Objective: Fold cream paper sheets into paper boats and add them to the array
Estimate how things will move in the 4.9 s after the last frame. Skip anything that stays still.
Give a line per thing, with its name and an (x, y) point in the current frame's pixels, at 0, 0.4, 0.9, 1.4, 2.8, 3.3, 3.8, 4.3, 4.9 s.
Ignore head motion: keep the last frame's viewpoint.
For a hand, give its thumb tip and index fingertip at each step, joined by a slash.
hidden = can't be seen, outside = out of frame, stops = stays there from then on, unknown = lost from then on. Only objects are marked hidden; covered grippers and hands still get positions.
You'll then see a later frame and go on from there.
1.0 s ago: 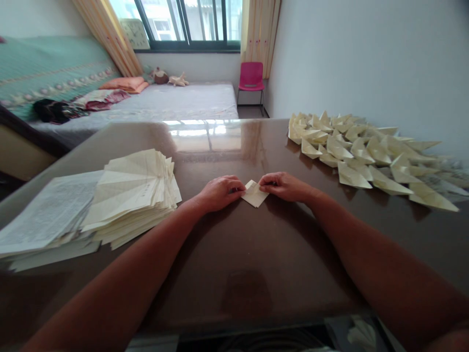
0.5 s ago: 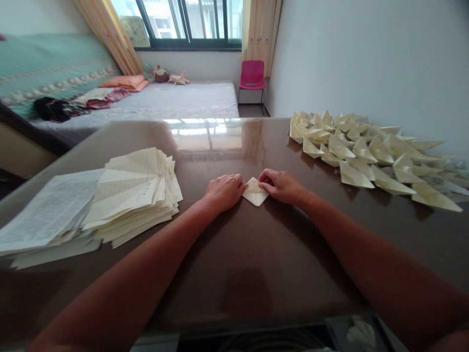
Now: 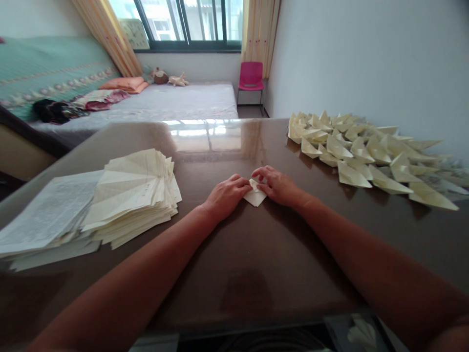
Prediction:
cream folded paper boat: (255, 194) (255, 196) (255, 193) (253, 193) (254, 180) (250, 188) (250, 185) stops
left hand: (248, 193)/(254, 191) (247, 196)/(254, 191) (242, 196)/(248, 194) (237, 200)/(240, 201) (245, 181)/(244, 178) (242, 193)/(241, 196) (241, 184)/(244, 178) (243, 185)/(245, 178) (243, 195)/(246, 191)
right hand: (259, 185)/(254, 179) (261, 190)/(249, 181) (271, 199)/(263, 198) (269, 199)/(268, 205) (256, 182)/(256, 180) (260, 194)/(254, 191) (257, 183)/(255, 182) (258, 183)/(254, 182) (262, 195)/(254, 187)

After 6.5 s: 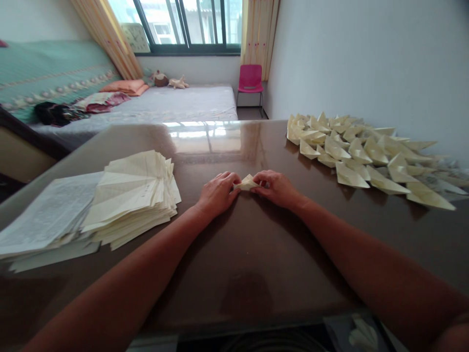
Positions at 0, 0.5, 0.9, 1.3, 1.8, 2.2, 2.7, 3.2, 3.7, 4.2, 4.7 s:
cream folded paper boat: (248, 183) (249, 181) (248, 184) (248, 186) (246, 186) (248, 191) (249, 194) stops
left hand: (239, 189)/(239, 186) (245, 181)/(243, 174) (249, 180)/(244, 178) (248, 182)/(245, 178) (242, 188)/(248, 178) (242, 190)/(247, 182) (242, 192)/(244, 189) (240, 194)/(244, 197) (250, 196)/(247, 191) (255, 201)/(249, 193) (253, 199)/(248, 195)
right hand: (252, 189)/(254, 187) (253, 180)/(250, 173) (247, 186)/(244, 176) (247, 191)/(242, 183) (248, 192)/(241, 176) (251, 192)/(240, 183) (254, 192)/(251, 188) (258, 195)/(253, 193) (252, 195)/(251, 190) stops

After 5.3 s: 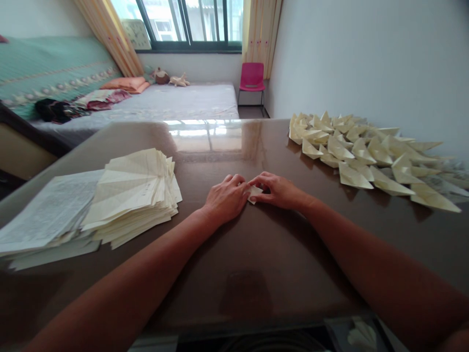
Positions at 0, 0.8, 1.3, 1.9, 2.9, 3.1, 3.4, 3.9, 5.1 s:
left hand: (250, 193)/(249, 190) (253, 196)/(249, 193) (253, 196)/(243, 199) (251, 196)/(244, 199) (250, 195)/(247, 195) stops

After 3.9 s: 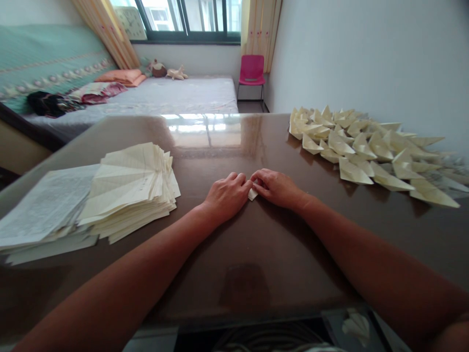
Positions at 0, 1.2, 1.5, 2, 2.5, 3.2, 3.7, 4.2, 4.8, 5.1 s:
cream folded paper boat: (252, 194) (253, 194) (253, 194) (253, 190) (249, 197) (248, 186) (246, 184) (249, 186) (250, 165) (249, 167)
left hand: (248, 192)/(247, 189) (249, 191)/(248, 189) (249, 191)/(247, 190) (249, 190)/(248, 184) (247, 191)/(245, 187) (250, 181)/(247, 183) (248, 181)/(247, 181) (248, 181)/(246, 181) (234, 162)/(230, 166) (235, 160)/(230, 165)
right hand: (253, 186)/(253, 184) (253, 185)/(254, 183) (253, 185)/(254, 183) (255, 186)/(253, 182) (251, 191)/(250, 185) (252, 184)/(252, 181) (250, 182)/(251, 183) (253, 180)/(254, 185) (267, 158)/(269, 161) (264, 158)/(265, 161)

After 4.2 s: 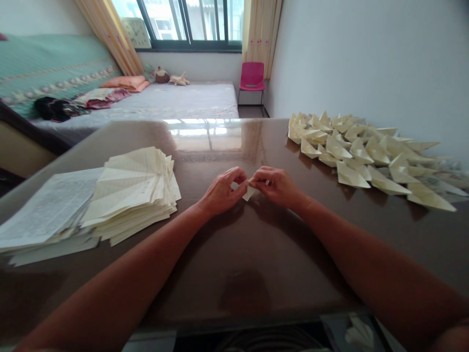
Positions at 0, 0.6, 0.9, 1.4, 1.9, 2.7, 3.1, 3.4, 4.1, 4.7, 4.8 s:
cream folded paper boat: (248, 190) (249, 169) (248, 171) (252, 175) (249, 171) (247, 175) (245, 174) (247, 176) stops
left hand: (247, 184)/(246, 184) (233, 166)/(229, 170) (235, 164)/(230, 169) (239, 170)/(235, 172) (234, 165)/(231, 168) (250, 178)/(244, 173) (249, 180)/(243, 174) (250, 179)/(244, 175) (247, 185)/(246, 189) stops
right hand: (252, 184)/(254, 188) (266, 163)/(268, 165) (263, 162)/(264, 165) (253, 187)/(257, 176) (257, 179)/(267, 178) (253, 183)/(262, 178) (254, 180)/(260, 180) (254, 177)/(261, 179) (251, 187)/(247, 188) (252, 187)/(255, 194) (253, 186)/(257, 192)

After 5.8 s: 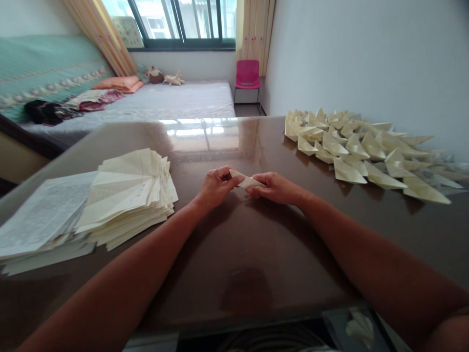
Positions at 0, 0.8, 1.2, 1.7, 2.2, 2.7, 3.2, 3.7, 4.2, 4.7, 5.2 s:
cream folded paper boat: (247, 181) (245, 180) (248, 179) (248, 184) (245, 185) (246, 188) (247, 173) (344, 127) (333, 129) hidden hidden
left hand: (246, 177)/(241, 182) (246, 175)/(238, 181) (240, 173)/(239, 169) (240, 182)/(241, 184) (245, 186)/(245, 185) (244, 188)/(246, 187) (236, 172)/(234, 161) (236, 179)/(239, 175) (236, 179)/(238, 177) (233, 183)/(240, 181) (121, 216)/(132, 190)
right hand: (248, 190)/(253, 196) (248, 183)/(254, 195) (255, 183)/(258, 187) (255, 184)/(252, 178) (252, 185)/(255, 189) (248, 186)/(249, 186) (251, 171)/(255, 175) (340, 121)/(343, 124) (325, 106)/(323, 112) (245, 174)/(239, 166) (249, 174)/(243, 170)

